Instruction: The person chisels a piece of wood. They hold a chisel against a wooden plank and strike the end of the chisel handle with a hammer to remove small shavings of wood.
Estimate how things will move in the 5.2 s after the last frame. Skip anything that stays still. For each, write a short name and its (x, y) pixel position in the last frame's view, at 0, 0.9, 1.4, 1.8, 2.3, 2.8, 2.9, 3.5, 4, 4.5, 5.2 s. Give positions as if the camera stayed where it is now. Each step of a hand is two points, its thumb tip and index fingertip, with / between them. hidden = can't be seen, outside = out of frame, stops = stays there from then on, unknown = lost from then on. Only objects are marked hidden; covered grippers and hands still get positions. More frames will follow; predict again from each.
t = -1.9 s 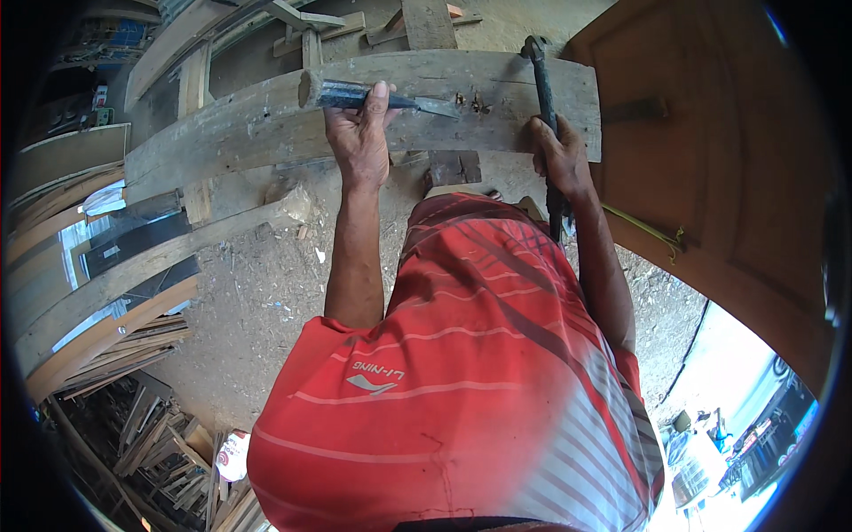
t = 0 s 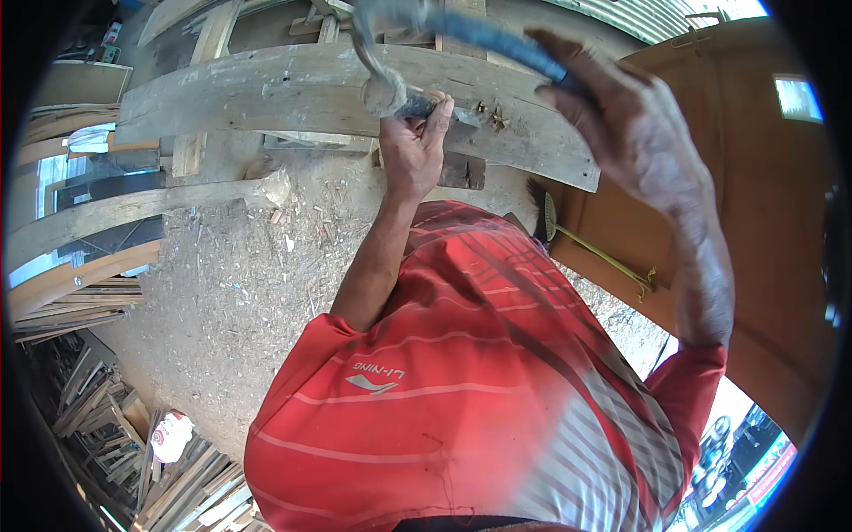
chisel with dark handle: (423, 106) (421, 96) (419, 104) (424, 108) (413, 129) (400, 94) (398, 82) (481, 96) (488, 99) (485, 98) (456, 118)
claw hammer: (499, 44) (419, 2) outside (411, 33) (552, 75) (586, 190) (579, 195) (557, 171) (558, 179) (564, 188) (565, 192)
left hand: (448, 107)/(435, 99) (446, 95)/(428, 89) (440, 103)/(420, 94) (443, 109)/(430, 105) (400, 123)/(396, 119) (372, 67)/(378, 70) (422, 64)/(418, 61) (475, 119)/(499, 105) (485, 107)/(506, 104) (488, 117)/(504, 109) (459, 154)/(478, 142)
right hand: (545, 100)/(537, 41) (491, 51)/outside (458, 45)/outside (488, 73)/(450, 35) (556, 107)/(562, 78) (575, 189)/(576, 194) (569, 191)/(572, 195) (547, 181)/(562, 178) (552, 179)/(568, 179) (555, 181)/(568, 185) (556, 182)/(567, 189)

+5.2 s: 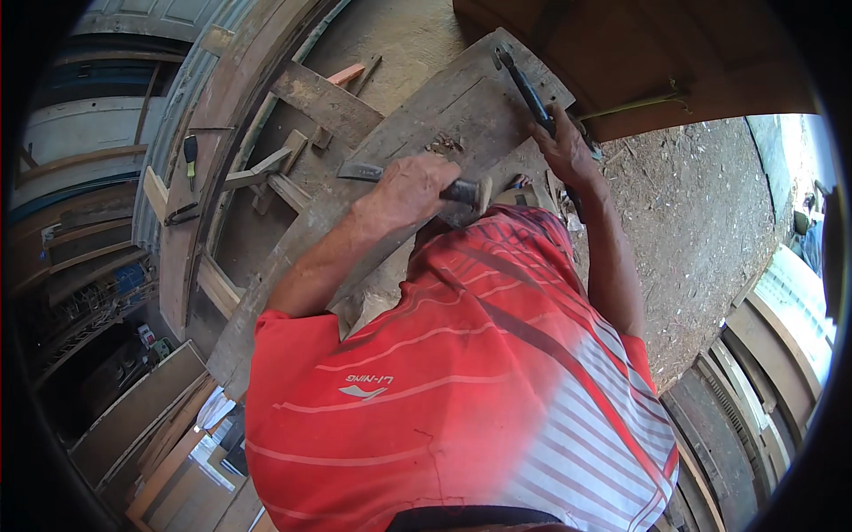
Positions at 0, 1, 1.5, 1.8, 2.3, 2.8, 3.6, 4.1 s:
chisel with dark handle: (415, 182) (424, 212) (420, 184) (402, 165) (388, 176) (509, 208) (500, 183) (503, 189)
claw hammer: (546, 122) (549, 124) (544, 123) (541, 125) (538, 124) (579, 158) (619, 250) (627, 254)
left hand: (448, 201)/(448, 177) (455, 224)/(460, 182) (446, 192)/(424, 166) (431, 159)/(404, 148) (414, 153)/(392, 140) (558, 253)/(594, 233) (552, 233)/(556, 204) (558, 235)/(560, 212)
right hand: (531, 126)/(545, 117) (533, 125)/(545, 114) (531, 129)/(542, 118) (530, 132)/(540, 119) (528, 134)/(536, 121) (565, 162)/(569, 162) (612, 243)/(615, 236) (620, 248)/(624, 238)

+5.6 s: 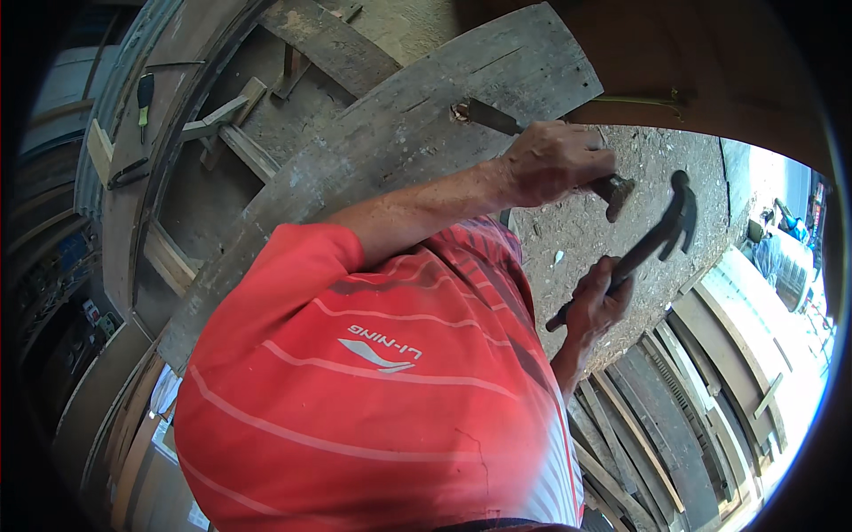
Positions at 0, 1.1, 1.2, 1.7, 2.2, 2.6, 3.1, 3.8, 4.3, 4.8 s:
chisel with dark handle: (541, 144) (514, 143) (509, 137) (545, 150) (543, 145) (542, 143) (543, 139) (544, 125) (546, 120) (504, 173)
claw hammer: (631, 261) (608, 243) (606, 246) (610, 241) (626, 237) (646, 267) (649, 270) (624, 232) (619, 226) (611, 243)
left hand: (598, 192)/(601, 170) (551, 188)/(560, 178) (551, 183)/(560, 172) (596, 194)/(603, 183) (596, 190)/(598, 178) (592, 185)/(593, 178) (597, 178)/(598, 169) (600, 157)/(604, 140) (600, 155)/(603, 135) (548, 205)/(564, 182)
right hand: (609, 263)/(603, 268) (593, 240)/(586, 247) (590, 242)/(583, 248) (600, 231)/(592, 243) (611, 234)/(603, 240) (629, 256)/(622, 257) (633, 259)/(625, 260) (607, 228)/(606, 236) (601, 214)/(597, 228) (600, 232)/(594, 246)

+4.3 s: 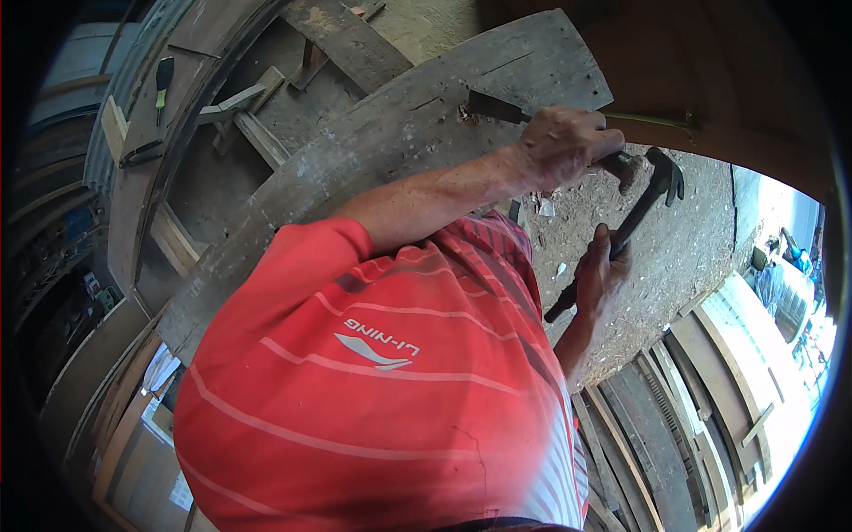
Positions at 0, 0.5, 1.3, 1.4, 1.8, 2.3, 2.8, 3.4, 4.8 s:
chisel with dark handle: (551, 129) (508, 179) (554, 159) (555, 153) (551, 154) (551, 155) (553, 151) (555, 148) (546, 181)
claw hammer: (619, 239) (611, 256) (608, 255) (611, 255) (647, 268) (655, 257) (668, 275) (645, 248) (611, 244)
left hand: (604, 167)/(608, 147) (549, 214)/(567, 192) (605, 196)/(602, 170) (608, 187)/(605, 160) (606, 186)/(603, 164) (609, 190)/(603, 166) (610, 182)/(609, 159) (609, 173)/(607, 148) (579, 224)/(583, 223)
right hand: (602, 226)/(598, 240) (600, 245)/(593, 258) (595, 246)/(590, 261) (601, 246)/(595, 262) (624, 253)/(620, 255) (635, 251)/(630, 255) (644, 262)/(637, 262) (618, 242)/(616, 250) (602, 239)/(595, 249)

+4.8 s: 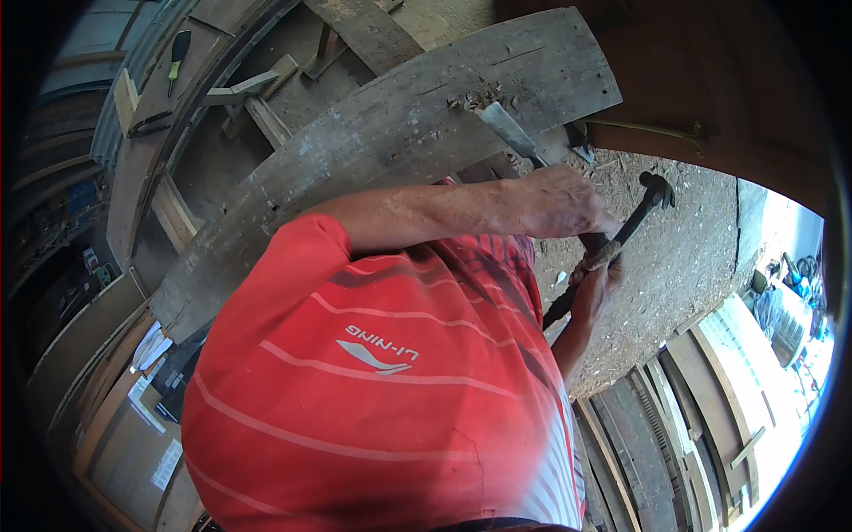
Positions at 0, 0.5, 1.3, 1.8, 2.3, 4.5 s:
chisel with dark handle: (550, 177) (427, 106) (439, 95) (442, 107) (515, 166) (436, 160)
claw hammer: (612, 247) (586, 249) (545, 204) (553, 215) (584, 226) (617, 188)
left hand: (581, 223)/(585, 221) (470, 112)/(462, 86) (457, 106)/(459, 87) (477, 134)/(492, 116) (546, 226)/(547, 223) (488, 163)/(496, 120)
right hand: (604, 241)/(596, 251) (576, 241)/(570, 251) (533, 205)/(533, 216) (543, 213)/(544, 220) (572, 219)/(566, 228) (607, 183)/(608, 195)

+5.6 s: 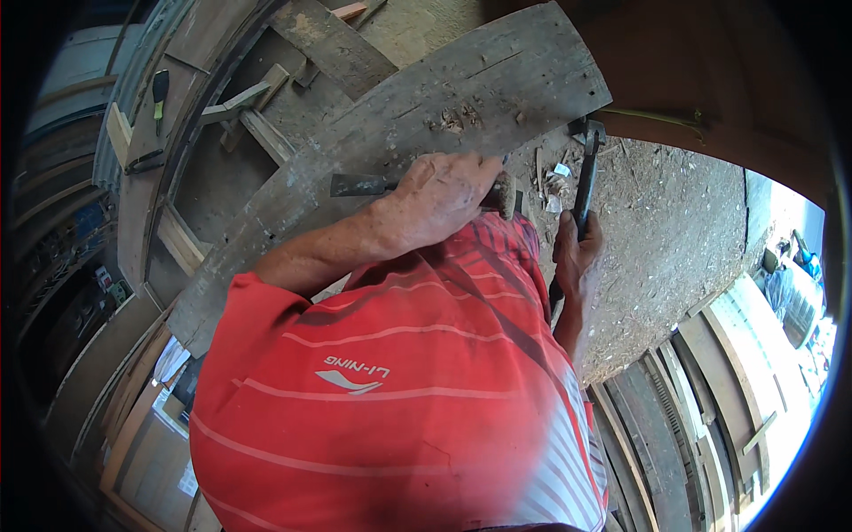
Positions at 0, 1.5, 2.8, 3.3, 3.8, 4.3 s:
chisel with dark handle: (421, 189) (543, 160) (435, 50) (371, 77) (372, 95) (381, 100)
claw hammer: (579, 215) (581, 232) (631, 231) (614, 186) (480, 45) (341, 98)
left hand: (474, 203)/(487, 171) (586, 216)/(594, 209) (474, 18)/outside (365, 44)/(359, 44) (394, 80)/(376, 70) (414, 97)/(416, 89)
right hand: (565, 213)/(565, 226) (564, 233)/(573, 233) (615, 228)/(609, 231) (590, 191)/(593, 196) (483, 125)/(502, 83) (406, 125)/(348, 67)

